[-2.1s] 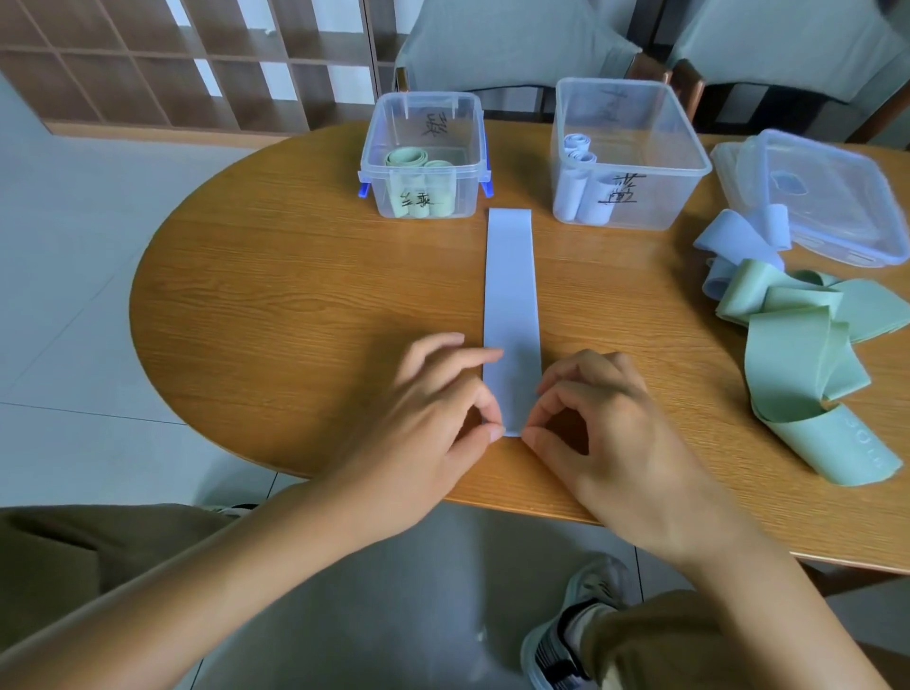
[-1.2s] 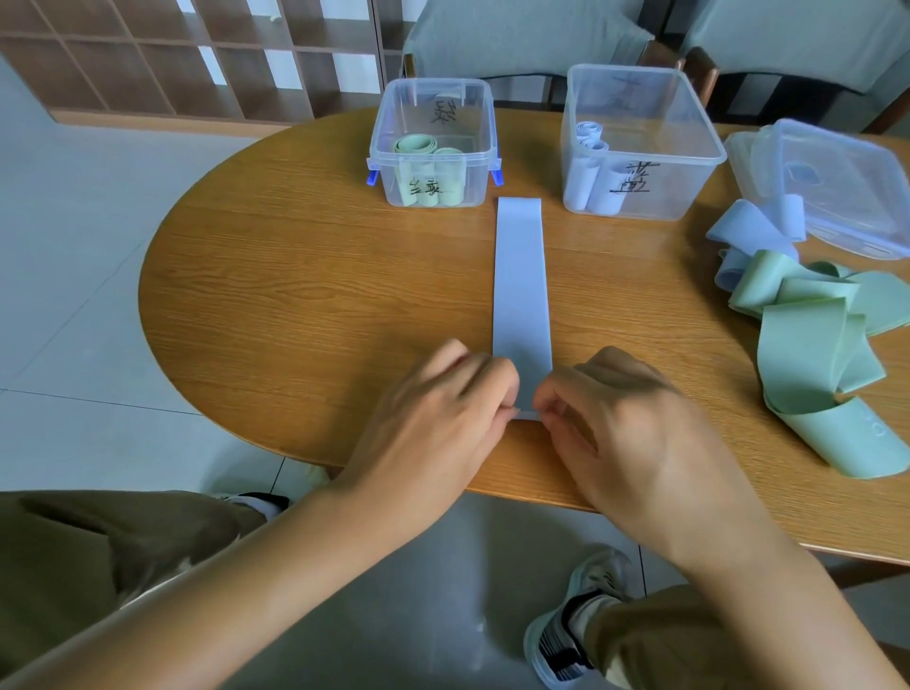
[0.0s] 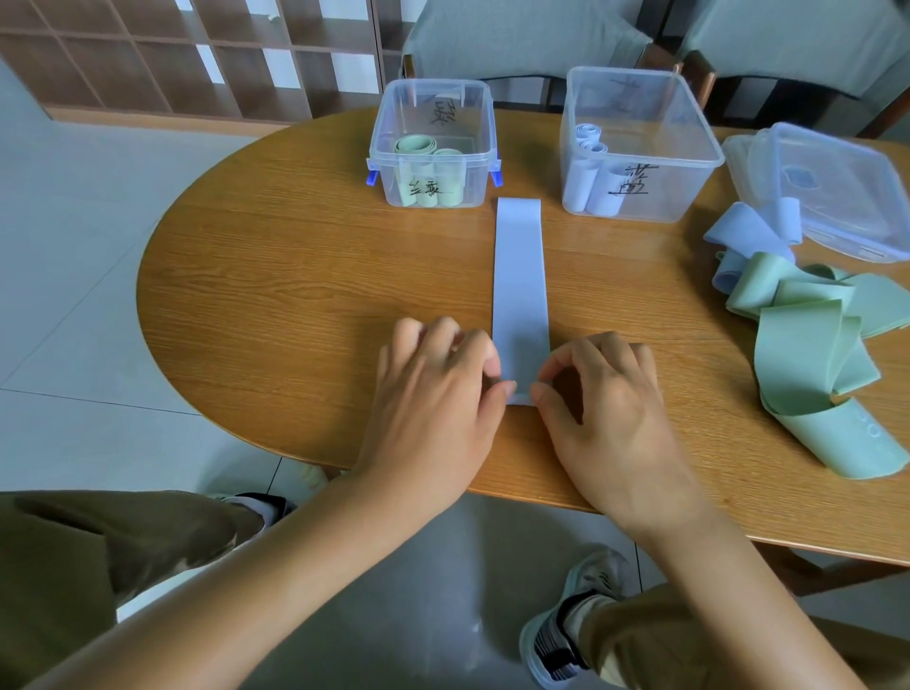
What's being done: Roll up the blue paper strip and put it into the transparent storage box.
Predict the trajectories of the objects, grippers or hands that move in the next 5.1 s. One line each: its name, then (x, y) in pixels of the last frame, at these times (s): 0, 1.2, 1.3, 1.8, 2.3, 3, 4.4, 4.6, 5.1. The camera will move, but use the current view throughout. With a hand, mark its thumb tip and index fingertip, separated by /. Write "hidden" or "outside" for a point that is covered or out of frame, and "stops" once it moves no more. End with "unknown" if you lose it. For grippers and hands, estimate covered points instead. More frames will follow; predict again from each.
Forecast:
blue paper strip: (520, 303) (519, 277) (518, 276) (518, 273) (518, 273) (513, 269) (506, 241) (516, 254) (509, 300)
left hand: (507, 381)/(489, 378) (487, 339)/(496, 337) (500, 357)/(501, 343) (497, 334)/(506, 338) (501, 339)/(510, 321) (503, 338)/(499, 310) (493, 286)/(499, 268) (486, 296)/(499, 279) (488, 346)/(500, 324)
right hand: (542, 388)/(545, 379) (529, 290)/(548, 287) (532, 290)/(549, 287) (590, 316)/(568, 329) (575, 343)/(565, 326) (548, 350)/(536, 314) (525, 248)/(546, 240) (591, 276)/(569, 257) (590, 363)/(560, 336)

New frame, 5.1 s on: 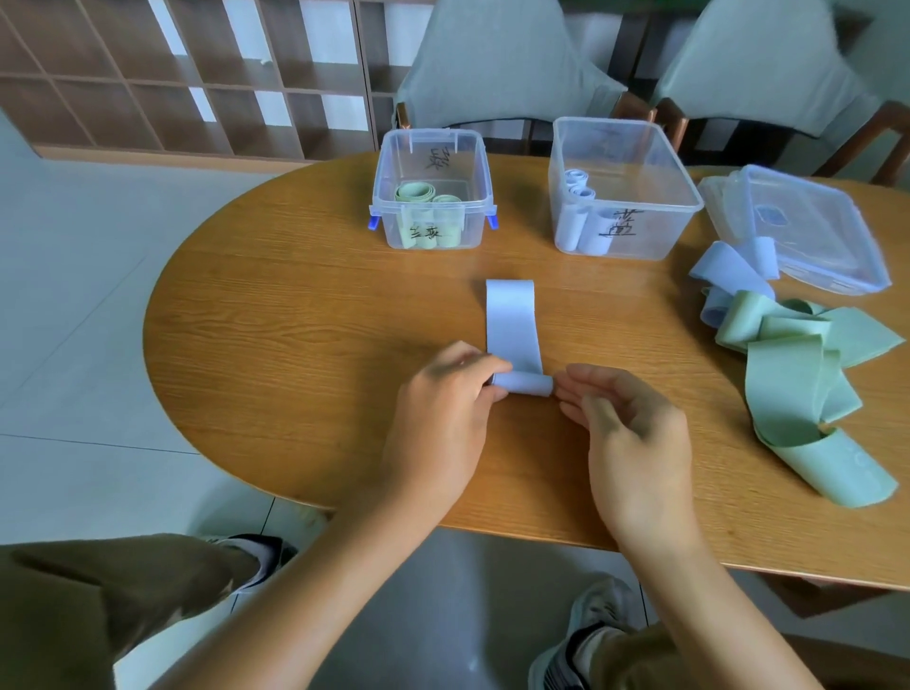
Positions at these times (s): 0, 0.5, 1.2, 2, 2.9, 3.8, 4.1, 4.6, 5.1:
blue paper strip: (513, 341) (522, 344) (518, 337) (518, 318) (520, 306) (524, 286) (519, 279) (520, 269) (529, 272)
left hand: (493, 386)/(504, 365) (505, 397)/(503, 350) (483, 408)/(504, 366) (502, 360)/(504, 308) (509, 367)/(504, 325) (519, 303)/(525, 252) (521, 294)/(521, 255) (518, 286)/(503, 262) (512, 278)/(513, 269)
right hand: (593, 401)/(564, 377) (581, 410)/(557, 383) (557, 414)/(535, 369) (539, 384)/(531, 374) (588, 369)/(563, 330) (585, 362)/(564, 320) (580, 358)/(565, 317) (580, 355)/(564, 316) (595, 350)/(579, 317)

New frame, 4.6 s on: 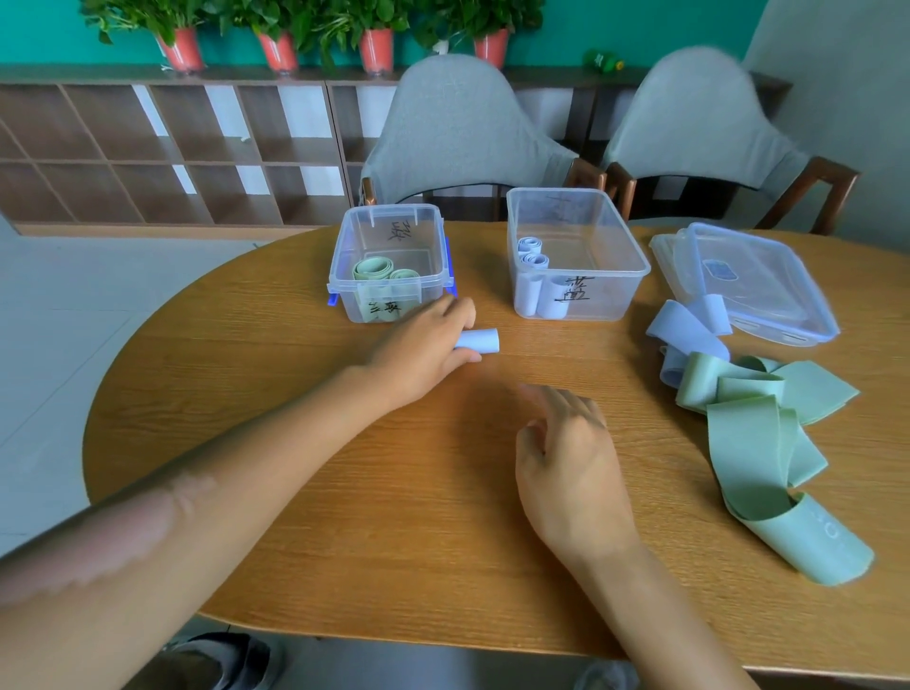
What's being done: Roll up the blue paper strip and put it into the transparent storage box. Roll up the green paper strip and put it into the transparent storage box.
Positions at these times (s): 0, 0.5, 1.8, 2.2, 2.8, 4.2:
blue paper strip: (476, 341) (482, 346) (593, 232) (612, 274) (625, 298) (624, 299)
left hand: (478, 355)/(461, 332) (469, 350)/(471, 341) (575, 222)/(582, 204) (605, 267)/(616, 247) (624, 280)/(627, 271) (676, 242)/(656, 246)
right hand: (540, 429)/(522, 388) (554, 423)/(536, 389) (642, 393)/(629, 358) (635, 400)/(618, 380) (642, 395)/(623, 386) (679, 385)/(661, 405)

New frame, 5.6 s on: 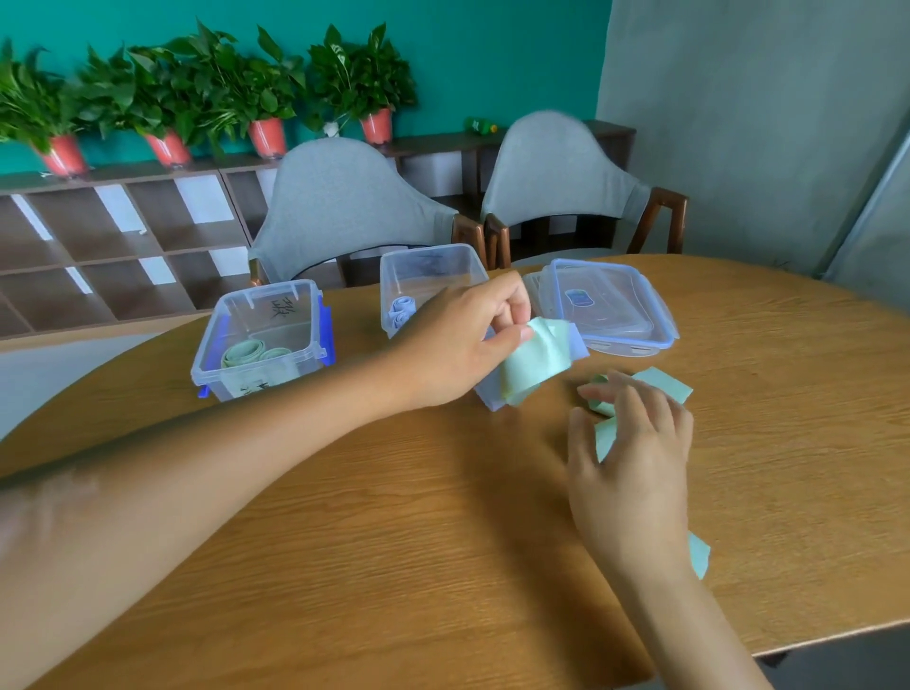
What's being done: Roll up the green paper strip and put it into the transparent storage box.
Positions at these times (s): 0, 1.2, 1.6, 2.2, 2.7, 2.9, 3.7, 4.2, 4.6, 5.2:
green paper strip: (535, 356) (372, 459) (370, 467) (364, 485) (339, 505) (335, 510) stops
left hand: (529, 327)/(519, 327) (355, 354)/(348, 320) (369, 373)/(356, 338) (333, 437)/(338, 409) (334, 551)/(347, 510) (329, 594)/(330, 588) (335, 634)/(323, 640) (333, 611)/(317, 607) (320, 611)/(305, 628) (331, 630)/(319, 634)
right hand: (584, 418)/(585, 397) (370, 517)/(371, 457) (385, 546)/(388, 481) (394, 547)/(399, 498) (361, 596)/(346, 541) (373, 608)/(372, 594) (361, 635)/(370, 637) (370, 614)/(356, 591) (382, 596)/(390, 623) (375, 623)/(383, 635)

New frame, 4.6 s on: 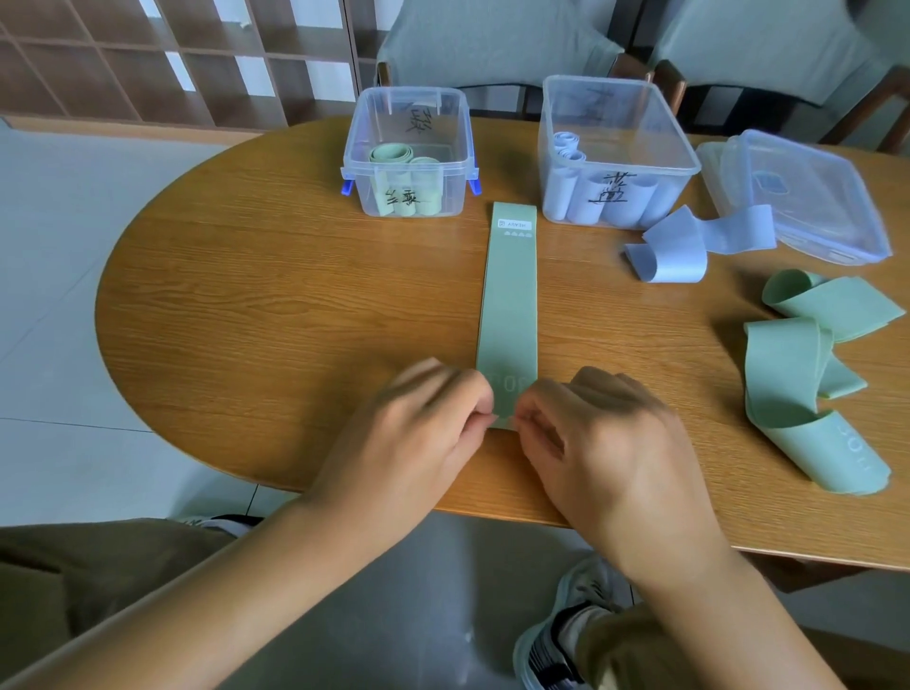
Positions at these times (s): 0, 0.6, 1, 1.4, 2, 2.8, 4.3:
green paper strip: (509, 316) (508, 316) (506, 316) (506, 315) (509, 302) (508, 280) (518, 311)
left hand: (475, 409)/(466, 417) (482, 427)/(472, 426) (498, 428)/(476, 430) (492, 416)/(474, 424) (482, 366)/(478, 356) (451, 294)/(481, 288) (493, 390)/(504, 382)
right hand: (543, 411)/(550, 435) (533, 431)/(533, 444) (529, 424)/(536, 430) (526, 416)/(533, 420) (528, 368)/(537, 349) (548, 303)/(539, 275) (587, 403)/(544, 396)

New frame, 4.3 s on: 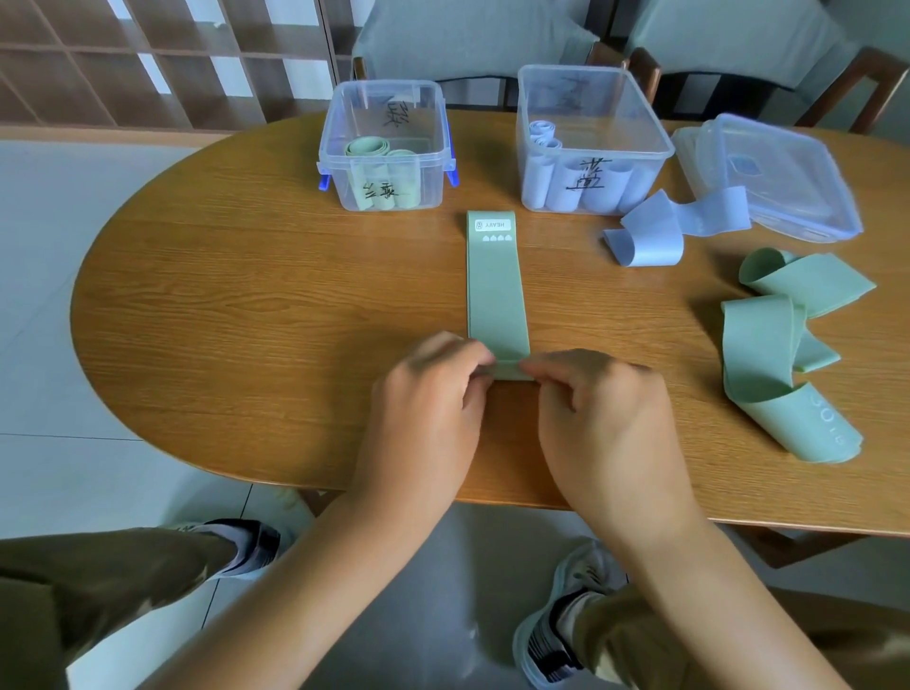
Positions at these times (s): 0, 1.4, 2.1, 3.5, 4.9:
green paper strip: (496, 297) (492, 271) (490, 257) (505, 299) (502, 299)
left hand: (475, 377)/(486, 368) (479, 352)/(493, 294) (478, 318)/(475, 277) (492, 355)/(475, 289) (482, 366)/(492, 311)
right hand: (567, 384)/(525, 380) (540, 354)/(511, 340) (519, 315)/(493, 300) (572, 359)/(540, 311) (562, 379)/(526, 334)

